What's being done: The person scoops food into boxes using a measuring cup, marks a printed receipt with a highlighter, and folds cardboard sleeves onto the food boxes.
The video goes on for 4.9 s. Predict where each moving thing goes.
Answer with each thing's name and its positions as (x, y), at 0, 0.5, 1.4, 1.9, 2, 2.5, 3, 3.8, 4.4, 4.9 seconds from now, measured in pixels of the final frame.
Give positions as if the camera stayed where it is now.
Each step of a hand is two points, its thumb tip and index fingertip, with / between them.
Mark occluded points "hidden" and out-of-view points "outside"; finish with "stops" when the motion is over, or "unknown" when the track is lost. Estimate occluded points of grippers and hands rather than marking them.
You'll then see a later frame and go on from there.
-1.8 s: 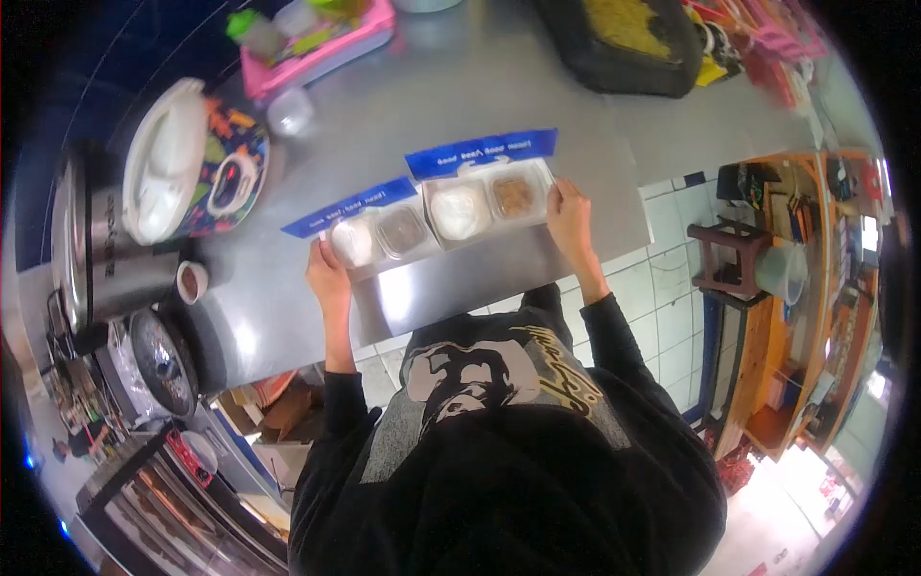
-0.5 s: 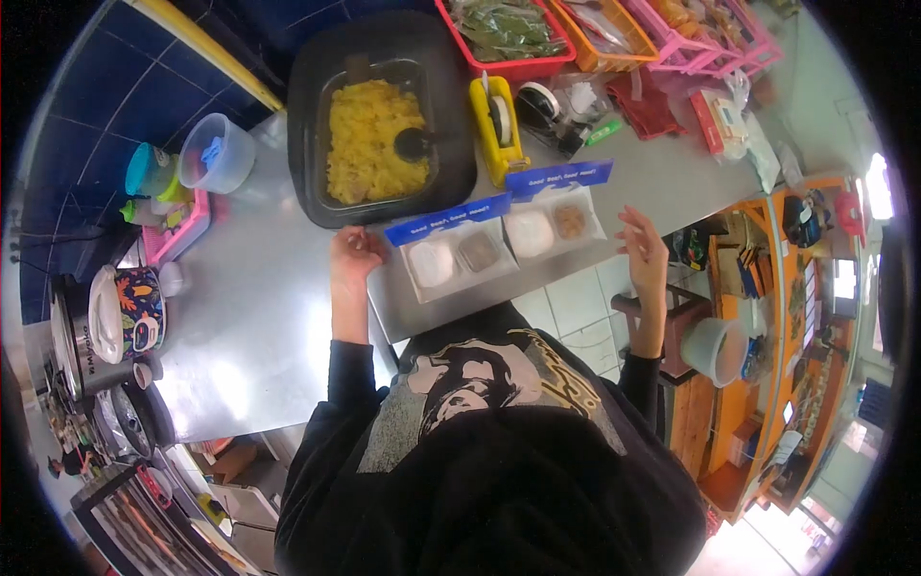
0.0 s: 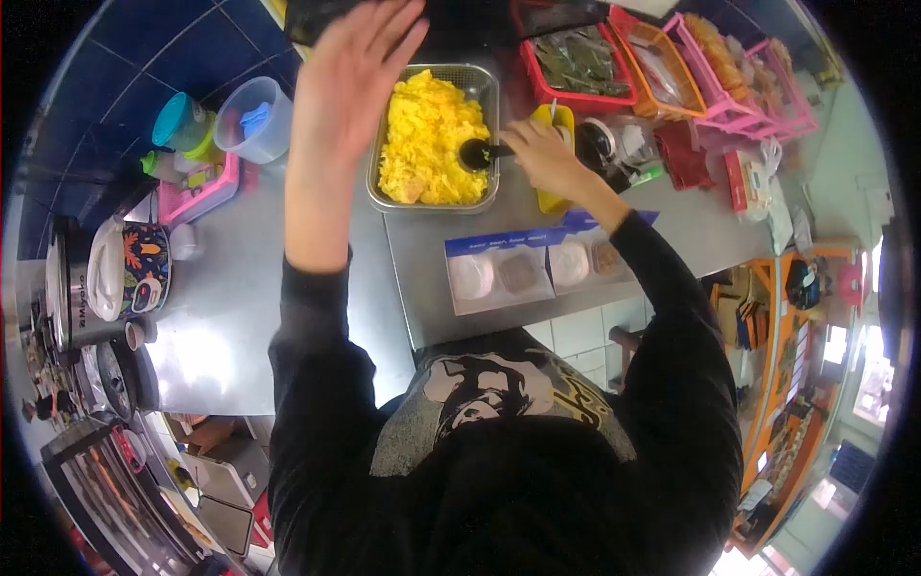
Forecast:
blue cardboard meal box: (499, 271) (499, 271) (499, 271) (499, 271) (499, 271) (499, 271) (499, 271) (485, 262) stops
dark translucent tray cover: (439, 23) (432, 18) (419, 50) stops
black measuring cup: (476, 154) (433, 153) (458, 191) (463, 148) (467, 144) (514, 273) (493, 254) (501, 255) (489, 260) (483, 260)
left hand: (349, 8)/outside outside (412, 195)/(437, 193) (407, 197)/(422, 195) (405, 218)/(392, 202) (494, 290)/(477, 260) (488, 293)/(475, 280) (471, 238)/(424, 225) (461, 242)/(424, 214) (463, 243)/(429, 215)
right hand: (516, 157)/(504, 133) (472, 173)/(464, 162) (497, 193)/(491, 191) (493, 151)/(489, 158) (499, 147)/(495, 154) (551, 272)/(542, 272) (506, 275)/(506, 264) (518, 288)/(513, 270) (522, 286)/(508, 269) (515, 280)/(503, 268)

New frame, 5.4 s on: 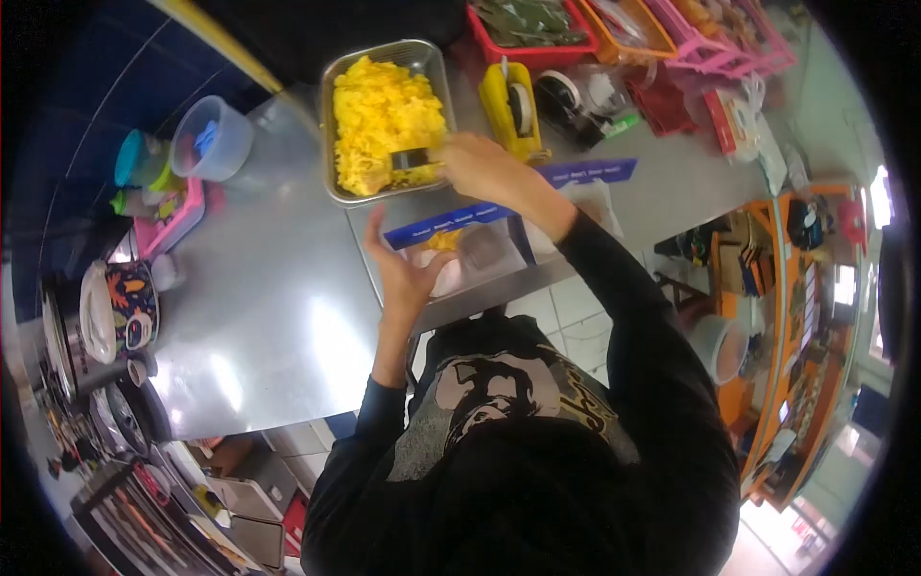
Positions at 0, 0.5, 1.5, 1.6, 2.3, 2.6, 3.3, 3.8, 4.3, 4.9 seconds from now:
white printed receipt: hidden hidden (810, 216) (814, 219) (817, 248) (809, 267) (803, 217) (774, 158) (758, 204) (660, 328)
wrapped plastic spoon: hidden hidden hidden hidden hidden hidden hidden (701, 47) (681, 28) (650, 2)
left hand: (440, 243)/(384, 215) (612, 223)/(596, 211) (797, 249)/(807, 238) (795, 245)/(806, 235) (816, 248)/(820, 230) (801, 278)/(808, 257) (800, 242)/(805, 197) (782, 193)/(772, 137) (769, 214)/(754, 191) (687, 310)/(636, 341)
right hand: (443, 173)/(437, 160) (727, 264)/(727, 262) (812, 220)/(820, 222) (813, 221)/(823, 221) (816, 249)/(825, 251) (812, 258)/(823, 255) (814, 192)/(815, 185) (717, 72)/(716, 64) (523, 1)/(523, 0) (640, 7)/outside

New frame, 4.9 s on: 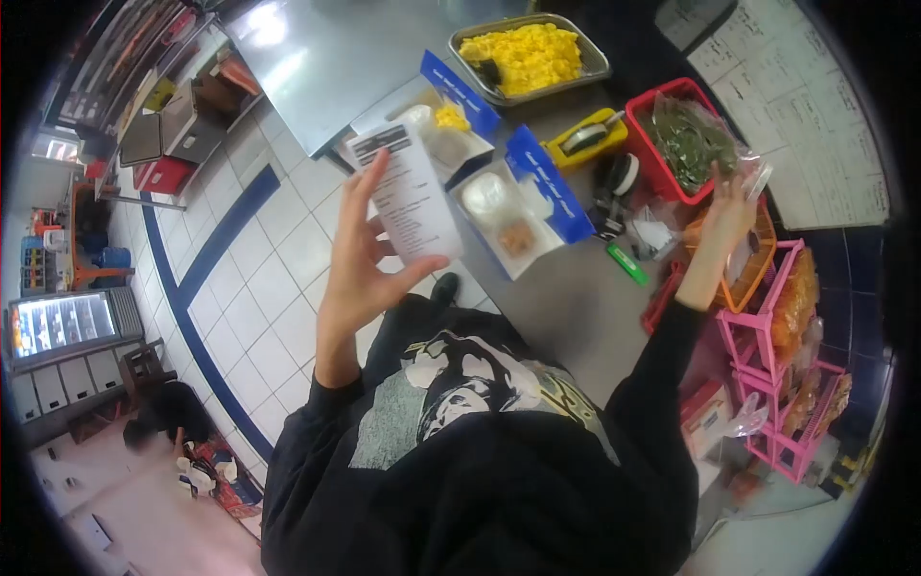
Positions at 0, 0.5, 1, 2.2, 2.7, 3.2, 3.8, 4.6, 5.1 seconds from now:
white printed receipt: (406, 194) (408, 152) (611, 256) (697, 399) (574, 348) (374, 273) (644, 330) (654, 347) (453, 231)
small dark condiment packet: hidden hidden hidden (810, 400) (601, 232) hidden hidden hidden hidden
clear packet of brown topping: hidden hidden hidden hidden hidden hidden hidden (817, 431) (839, 360)
left hand: (445, 260)/(383, 149) (427, 233)/(397, 104) (601, 340)/(619, 202) (675, 443)/(713, 369) (582, 409)/(569, 303) (423, 321)/(337, 237) (622, 367)/(642, 286) (639, 381)/(666, 312) (491, 274)/(410, 185)
right hand: (741, 175)/(743, 165) (513, 194)/(511, 179) (634, 344)/(631, 323) (811, 406)/(818, 405) (614, 255)/(625, 240) (504, 191)/(505, 173) (820, 428)/(826, 423) (816, 420)/(811, 426) (830, 354)/(837, 346)

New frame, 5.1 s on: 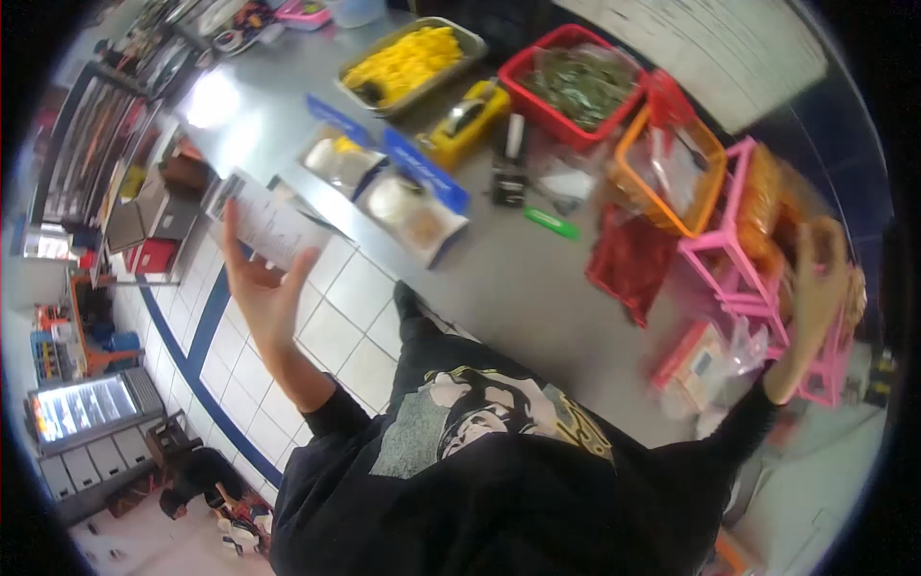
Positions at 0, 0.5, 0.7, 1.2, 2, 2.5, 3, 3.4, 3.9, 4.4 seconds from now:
white printed receipt: (269, 223) (275, 164) (286, 169) (257, 155) (486, 284) stops
green highlighter: (551, 223) (551, 223) (551, 223) (551, 223) (561, 287) (552, 306) (514, 311) (511, 310) (524, 313) (509, 310)
clear packet of brown topping: (820, 230) (297, 139) (312, 166) (330, 180) stops
left hand: (310, 248)/(234, 201) (301, 156)/(273, 153) (305, 169)/(285, 162) (273, 161)/(260, 153) (487, 294)/(500, 267) (484, 295)/(492, 269) (482, 305)/(487, 262) (480, 305)/(488, 262) (482, 308)/(490, 262) (479, 317)/(487, 264)
right hand: (805, 227)/(811, 216) (296, 146)/(298, 140) (313, 170)/(316, 166) (318, 170)/(319, 157) (546, 277)/(556, 273) (548, 296)/(554, 298) (508, 304)/(520, 304) (502, 302)/(511, 300) (513, 301)/(520, 304) (498, 300)/(504, 304)

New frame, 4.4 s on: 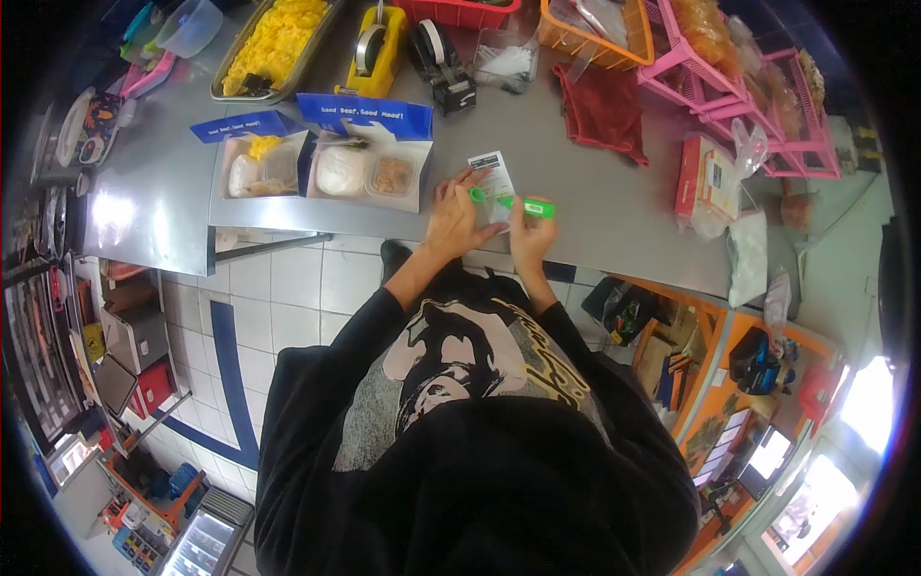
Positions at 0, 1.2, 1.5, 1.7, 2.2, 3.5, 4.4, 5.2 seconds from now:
white printed receipt: (494, 190) (491, 190) (492, 190) (494, 190) (494, 189) (495, 188) (490, 183) (472, 181)
green highlighter: (527, 206) (537, 210) (533, 207) (537, 211) (517, 207) (526, 215) (506, 195) (570, 155)
left hand: (503, 228)/(484, 171) (501, 229)/(481, 173) (503, 231)/(479, 179) (502, 231)/(479, 178) (501, 231)/(479, 179) (504, 228)/(482, 169) (494, 220)/(480, 175) (477, 199)/(479, 168)
right hand: (513, 200)/(521, 201) (524, 201)/(529, 204) (520, 200)/(528, 203) (522, 201)/(529, 201) (506, 203)/(512, 201) (519, 207)/(524, 208) (491, 193)/(513, 177) (521, 125)/(563, 101)

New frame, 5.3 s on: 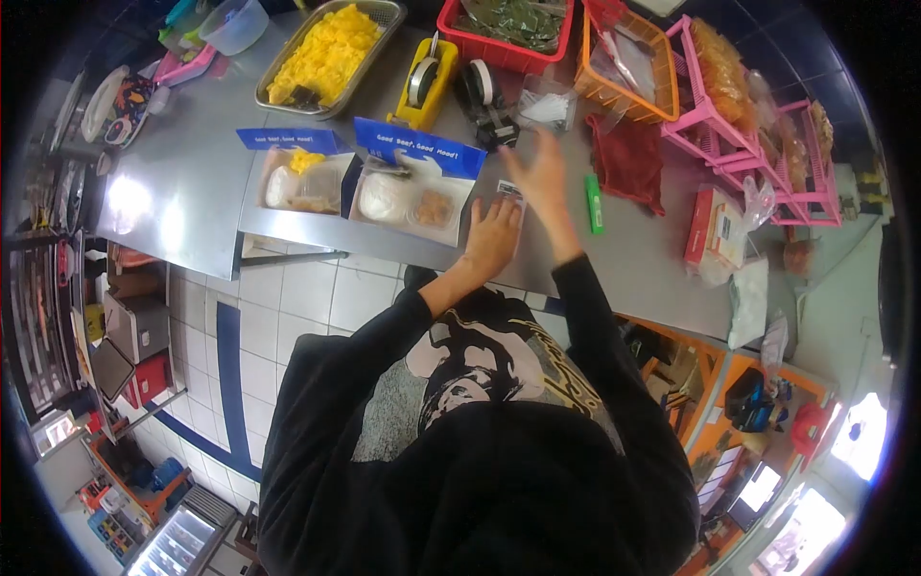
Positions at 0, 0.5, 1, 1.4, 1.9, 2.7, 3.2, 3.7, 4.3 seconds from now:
blue cardboard meal box: (412, 184) (412, 184) (427, 171) (430, 165) (429, 168) (427, 218) (420, 207) (424, 198) (429, 204)
white printed receipt: (512, 216) (496, 195) (486, 181) stops
black tape dispenser: (488, 105) (509, 138) (477, 110) stops
left hand: (511, 233)/(516, 206) (515, 230)/(515, 220) (399, 146)/(360, 123) (373, 138)/(360, 102) (357, 147)/(367, 105) (372, 234)/(357, 195) (375, 252)/(368, 214) (387, 250)/(386, 216) (396, 263)/(403, 237)
right hand: (504, 150)/(537, 127) (514, 180)/(544, 157) (436, 145)/(506, 133) (470, 146)/(536, 125) (509, 144)/(515, 96) (472, 217)/(486, 195) (454, 191)/(433, 180) (480, 136)/(467, 141) (483, 159)/(488, 154)

